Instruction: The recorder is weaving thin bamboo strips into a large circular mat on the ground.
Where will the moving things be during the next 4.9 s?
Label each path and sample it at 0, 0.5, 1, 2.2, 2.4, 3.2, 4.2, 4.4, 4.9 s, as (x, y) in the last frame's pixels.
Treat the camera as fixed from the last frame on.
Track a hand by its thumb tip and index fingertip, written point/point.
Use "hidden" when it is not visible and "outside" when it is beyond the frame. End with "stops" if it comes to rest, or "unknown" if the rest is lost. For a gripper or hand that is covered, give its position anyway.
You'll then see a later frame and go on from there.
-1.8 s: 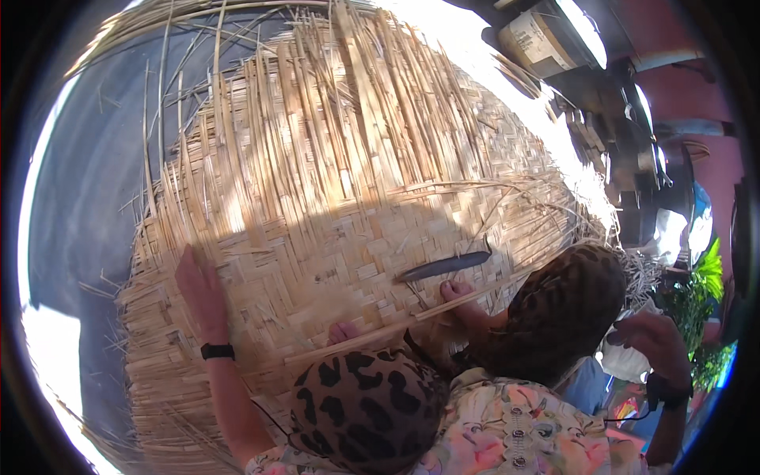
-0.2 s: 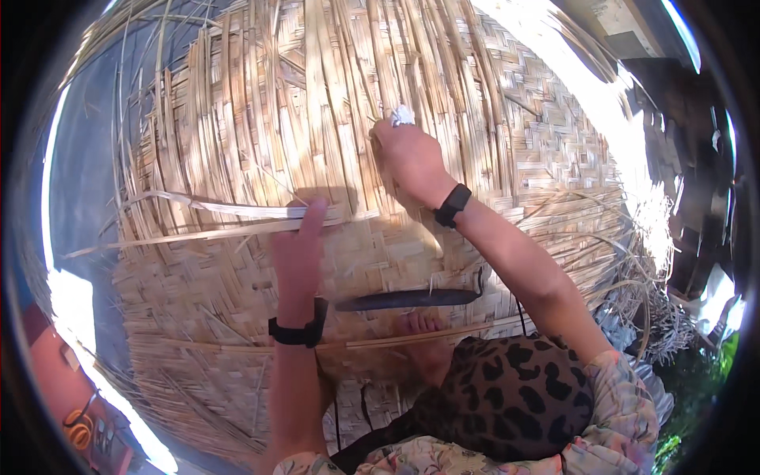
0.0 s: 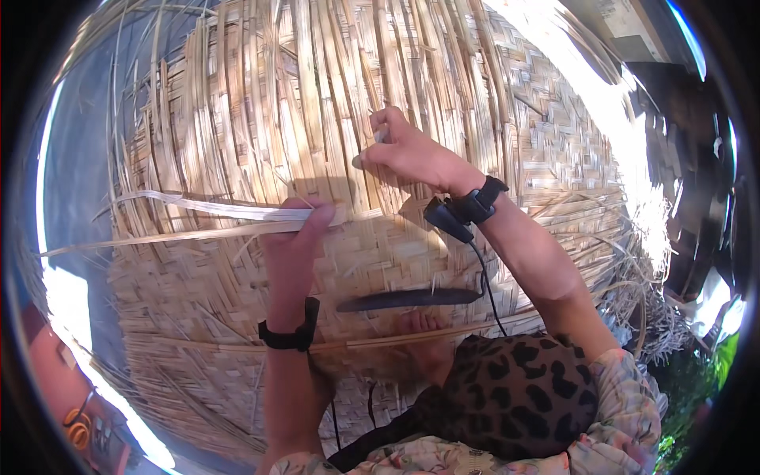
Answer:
bunch of thin bamboo strips: (226, 216) (355, 121) (401, 115) (490, 133) (453, 107) (418, 109) (401, 134) (414, 131) (414, 70)
left hand: (322, 206)/(324, 204) (315, 172)/(291, 166) (415, 180)/(404, 166) (438, 216)/(412, 179) (454, 178)/(434, 160) (447, 169)/(440, 173) (435, 161)/(435, 160) (439, 162)/(436, 161) (445, 185)/(457, 169)
right hand: (368, 158)/(374, 141) (396, 190)/(391, 173) (445, 163)/(434, 158) (484, 159)/(478, 146) (445, 168)/(437, 156) outside (463, 144)/(465, 134) (471, 164)/(471, 154) (472, 163)/(462, 142)

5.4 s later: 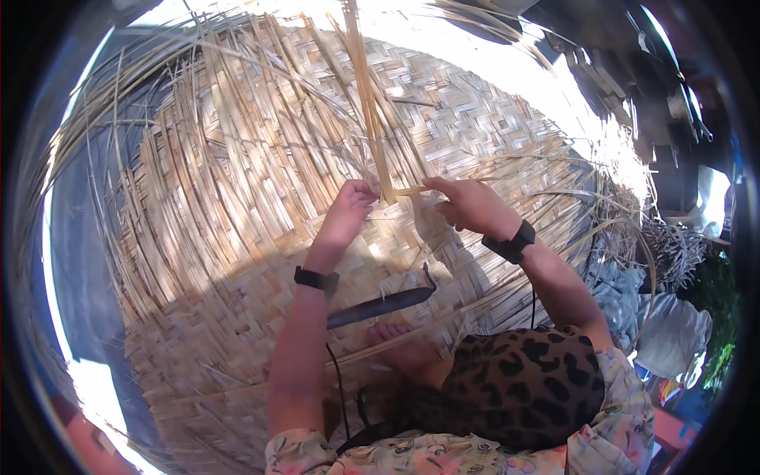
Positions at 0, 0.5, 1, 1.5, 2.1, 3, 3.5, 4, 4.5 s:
bunch of thin bamboo strips: (369, 113) (366, 113) (358, 111) (466, 166) (440, 102) (391, 87) (388, 102) hidden hidden
left hand: (369, 204)/(370, 189) (384, 223)/(361, 192) (387, 228)/(370, 197) (392, 205)/(398, 183) (401, 182)/(395, 186) (391, 185)/(390, 192) (402, 183)/(403, 166) (370, 223)/(376, 208) (427, 242)/(418, 207)
right hand: (439, 193)/(427, 177) (352, 142)/(357, 134) (391, 140)/(392, 140) (501, 135)/(488, 137) (472, 102)/(453, 95) (410, 172)/(407, 160) (460, 163)/(459, 140) (438, 152)/(438, 149) (440, 155)/(442, 155)

